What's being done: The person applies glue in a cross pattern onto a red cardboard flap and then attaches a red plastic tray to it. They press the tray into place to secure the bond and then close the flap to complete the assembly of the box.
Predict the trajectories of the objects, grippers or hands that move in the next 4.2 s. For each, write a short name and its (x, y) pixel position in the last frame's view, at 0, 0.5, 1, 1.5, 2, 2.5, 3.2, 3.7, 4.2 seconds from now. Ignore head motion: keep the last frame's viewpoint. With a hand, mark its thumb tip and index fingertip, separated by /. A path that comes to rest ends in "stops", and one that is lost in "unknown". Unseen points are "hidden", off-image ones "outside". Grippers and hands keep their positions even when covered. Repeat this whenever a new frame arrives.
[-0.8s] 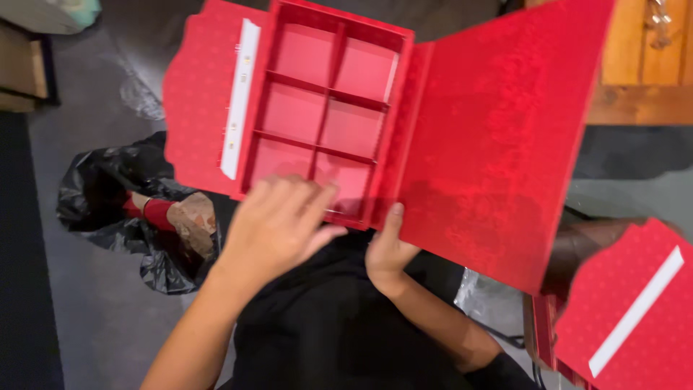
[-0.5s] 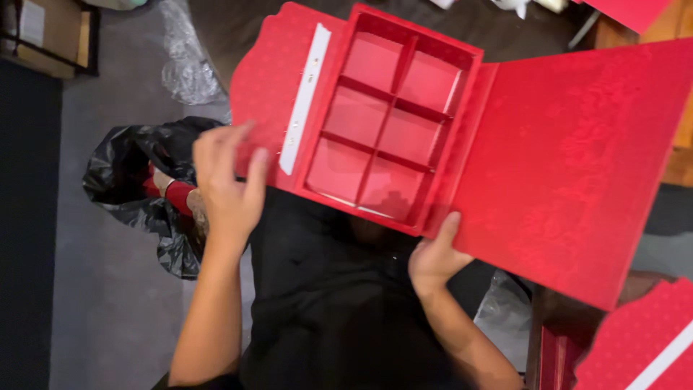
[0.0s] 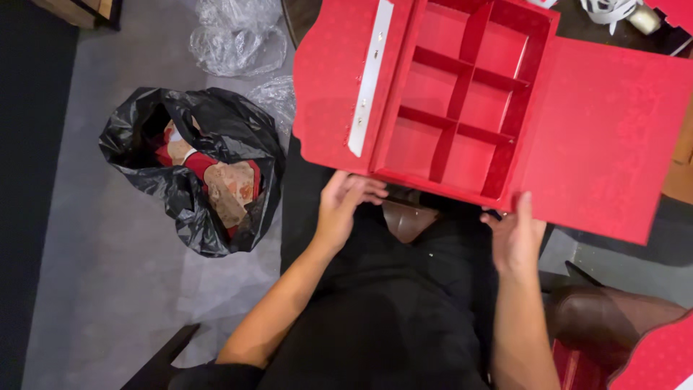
red compartment gift box with flaps: (460, 100) (483, 99) (486, 120) (486, 134) (470, 129) (441, 112) (386, 125) (393, 118) (413, 115)
left hand: (362, 173)/(373, 161) (390, 181)/(401, 170) (379, 215)/(391, 208) (373, 219)/(389, 221) (370, 226)/(377, 237) (431, 217)/(436, 172) (439, 183)/(451, 107) (439, 180)/(451, 104) (462, 171)/(472, 95)
right hand: (532, 186)/(520, 175) (490, 180)/(521, 141) (410, 129)/(451, 42) (410, 144)/(443, 57) (396, 143)/(429, 59) (513, 197)/(545, 169) (521, 204)/(503, 181) (538, 215)/(503, 178) (482, 213)/(486, 170)

